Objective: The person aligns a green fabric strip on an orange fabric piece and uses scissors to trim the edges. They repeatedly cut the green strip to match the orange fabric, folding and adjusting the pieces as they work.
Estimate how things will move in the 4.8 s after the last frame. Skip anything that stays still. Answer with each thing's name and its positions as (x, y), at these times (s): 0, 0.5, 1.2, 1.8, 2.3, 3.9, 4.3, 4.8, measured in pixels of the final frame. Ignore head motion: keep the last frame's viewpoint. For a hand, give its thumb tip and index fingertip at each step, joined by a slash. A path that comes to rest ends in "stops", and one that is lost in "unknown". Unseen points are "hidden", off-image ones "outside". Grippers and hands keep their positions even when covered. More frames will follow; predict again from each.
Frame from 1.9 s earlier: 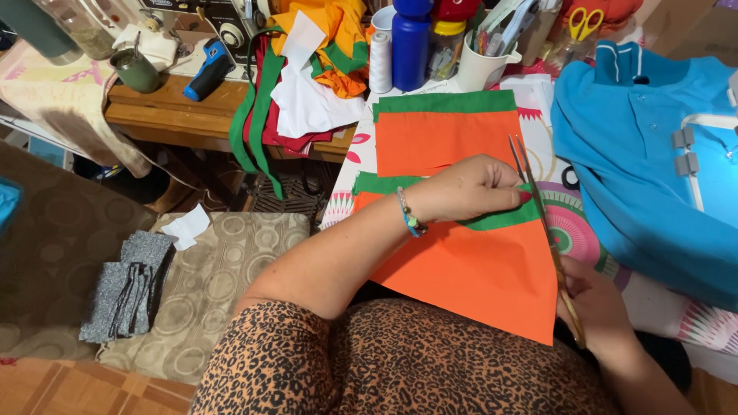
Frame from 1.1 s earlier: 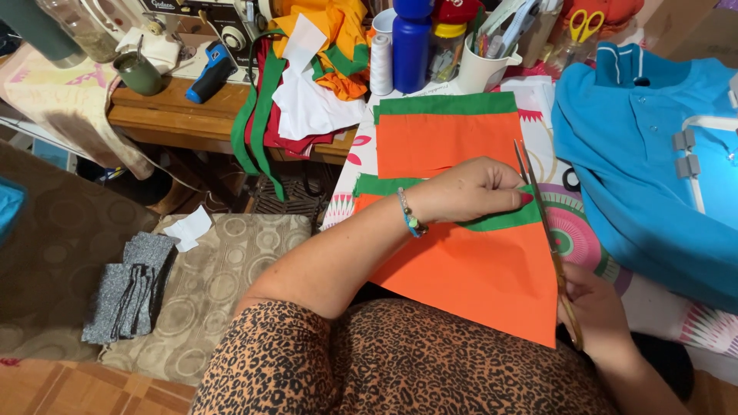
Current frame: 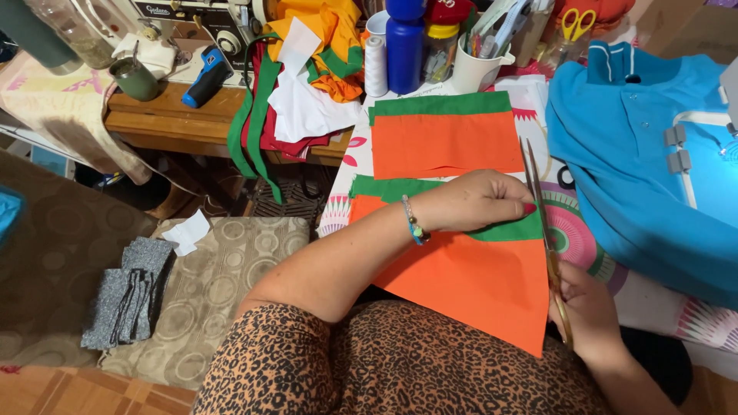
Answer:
large gold-handled scissors: (551, 255) (564, 279) (541, 197) (627, 282) (602, 296) (616, 304) (671, 176) (660, 156)
orange fabric piece with green strip: (473, 273) (481, 277) (469, 280) (468, 252) (456, 146) (457, 128) (507, 204) (543, 219)
left hand: (525, 208)/(530, 224) (544, 221)/(526, 233) (472, 258)/(476, 258) (468, 205)/(468, 206) (470, 90)/(456, 90) (402, 88)/(399, 75) (537, 167)/(557, 135) (558, 281)/(551, 162)
right hand: (539, 270)/(523, 277) (549, 309)/(549, 309) (533, 229)/(521, 225) (605, 317)/(584, 296) (580, 328)/(563, 315) (622, 307)/(582, 311) (588, 210)/(635, 160) (602, 176)/(647, 149)

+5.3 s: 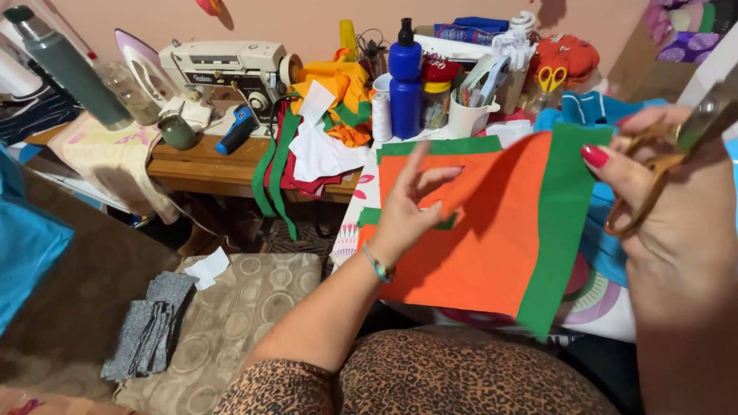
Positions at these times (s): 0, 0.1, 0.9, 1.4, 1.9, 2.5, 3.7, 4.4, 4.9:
large gold-handled scissors: (686, 138) (684, 154) (578, 239) (566, 261) (553, 307) (552, 306) (559, 313) (554, 310) (547, 308)
orange fabric piece with green strip: (507, 231) (511, 231) (484, 250) (469, 256) (472, 265) (468, 264) (472, 260) (474, 262) (477, 265)
left hand: (457, 203)/(439, 150) (451, 180)/(459, 165) (477, 216)/(471, 231) (490, 249)/(457, 245) (485, 261)/(485, 247) (487, 258)/(491, 249) (483, 248)/(490, 243) (488, 249)/(492, 246) (493, 254)/(498, 250)
right hand: (590, 150)/(627, 128) (588, 166)/(622, 149) (516, 257)/(534, 240) (550, 294)/(562, 255) (573, 330)/(567, 318) (578, 324)/(571, 304) (576, 339)/(576, 318) (571, 338)/(572, 316) (567, 332)/(571, 306)

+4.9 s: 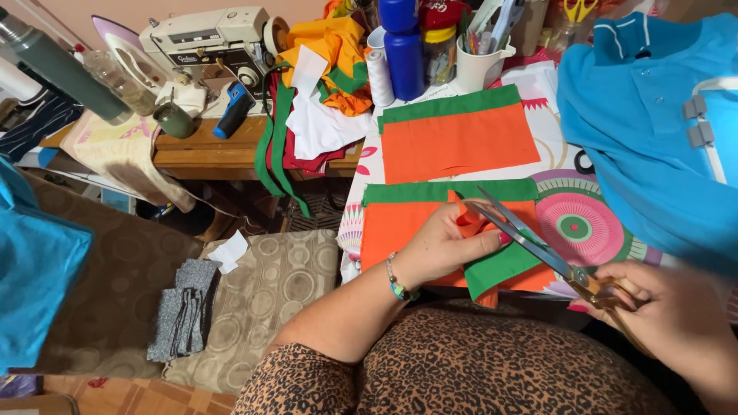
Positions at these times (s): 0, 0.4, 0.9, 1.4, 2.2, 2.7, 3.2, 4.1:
large gold-handled scissors: (574, 277) (571, 276) (573, 278) (584, 238) (570, 226) (563, 219) (563, 219) (602, 225)
orange fabric piece with green strip: (485, 251) (491, 256) (492, 257) (485, 253) (430, 192) (457, 132) stops
left hand: (505, 236)/(511, 230) (508, 241)/(516, 234) (508, 243)/(511, 239) (497, 241)/(489, 237) (390, 106)/(393, 108) (388, 116)/(383, 118) (433, 164)/(439, 144) (446, 221)/(462, 195)
right hand: (596, 306)/(602, 277) (592, 302)/(597, 277) (598, 304)/(597, 278) (599, 281)/(622, 296) (507, 231)/(510, 198) (517, 93)/(535, 66) (556, 226)/(546, 203) (483, 282)/(459, 255)

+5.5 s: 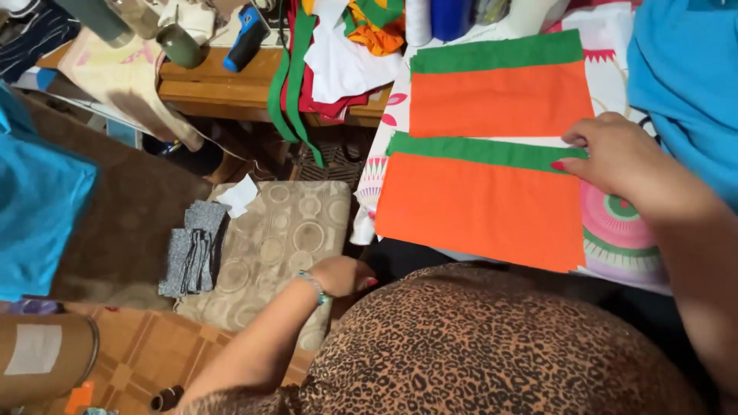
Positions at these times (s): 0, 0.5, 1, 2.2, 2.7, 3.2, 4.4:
large gold-handled scissors: (668, 207) (668, 207) (668, 207) (670, 218) (717, 257) outside (634, 290)
orange fabric piece with green strip: (482, 202) (482, 202) (494, 211) (508, 164) (580, 310) (542, 234) (565, 281)
left hand: (375, 282)/(380, 275) (484, 183)/(499, 156) (555, 155)/(555, 155) (557, 126)/(554, 125) (576, 238)/(581, 232) (566, 178)/(550, 186) (586, 236)/(579, 258)
right hand: (563, 165)/(569, 141) (569, 164)/(573, 140) (589, 166)/(590, 147) (709, 296)/(713, 265) unknown

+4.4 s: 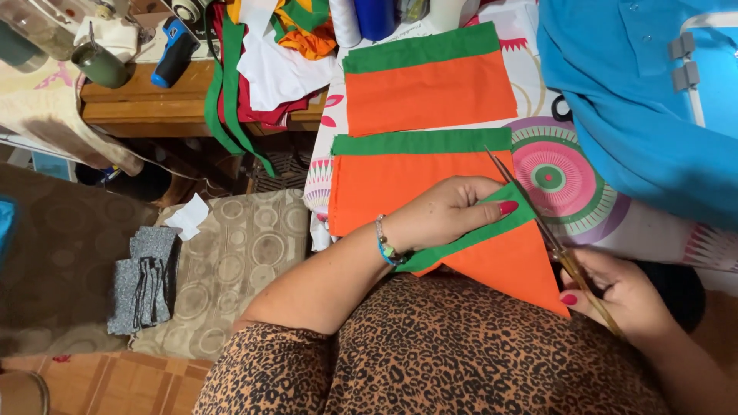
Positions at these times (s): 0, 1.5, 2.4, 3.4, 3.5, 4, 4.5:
large gold-handled scissors: (558, 251) (554, 247) (555, 246) (563, 246) (569, 249) (598, 263) (607, 264)
orange fabric piece with green strip: (496, 251) (486, 241) (488, 250) (509, 259) (516, 262) (559, 279) (575, 286)
left hand: (509, 208)/(507, 229) (501, 184)/(489, 210) (507, 189)/(493, 215) (533, 200)/(510, 221) (542, 200)/(512, 219) (586, 216)/(558, 236) (601, 220)/(571, 241)
right hand: (561, 291)/(558, 280) (556, 292)/(554, 265) (550, 286)/(544, 266) (555, 284)/(549, 261) (561, 287)/(557, 266) (589, 305)/(584, 286) (596, 301)/(590, 278)

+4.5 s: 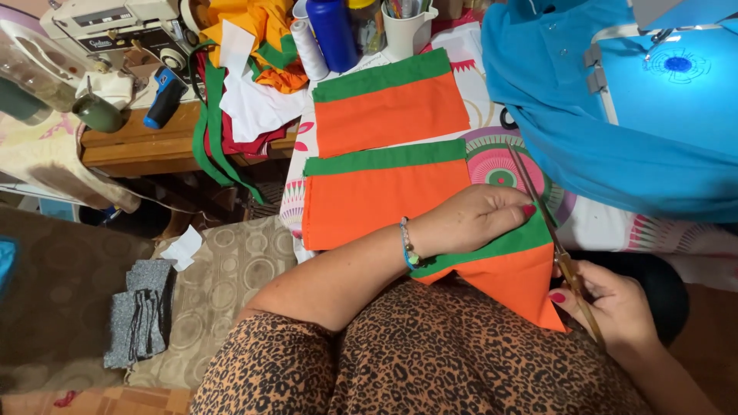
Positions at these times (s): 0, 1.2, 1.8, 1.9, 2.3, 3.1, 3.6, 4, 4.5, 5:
large gold-handled scissors: (562, 256) (577, 217) (627, 237) (609, 234) (545, 196) (556, 177) (496, 145) stops
orange fabric piece with green strip: (502, 267) (372, 206) (361, 190) (361, 190) (361, 190) (366, 204) (378, 203) (451, 233) (514, 237) (445, 247)
left hand: (528, 209)/(507, 231) (426, 162)/(432, 124) (532, 234)/(545, 182) (532, 268)/(552, 218) (445, 241)/(452, 231) (303, 177)/(294, 168) (368, 219)/(368, 183) (443, 310)/(428, 172) (458, 253)/(464, 202) (422, 218)/(447, 203)
right hand: (553, 291)/(548, 270) (600, 231)/(601, 226) (656, 275)/(654, 260) (638, 262)/(631, 250) (573, 229)/(586, 237) (549, 210)/(548, 207) (417, 169)/(425, 167) (496, 189)/(499, 177) (586, 190)/(584, 175) (501, 228)/(494, 215)

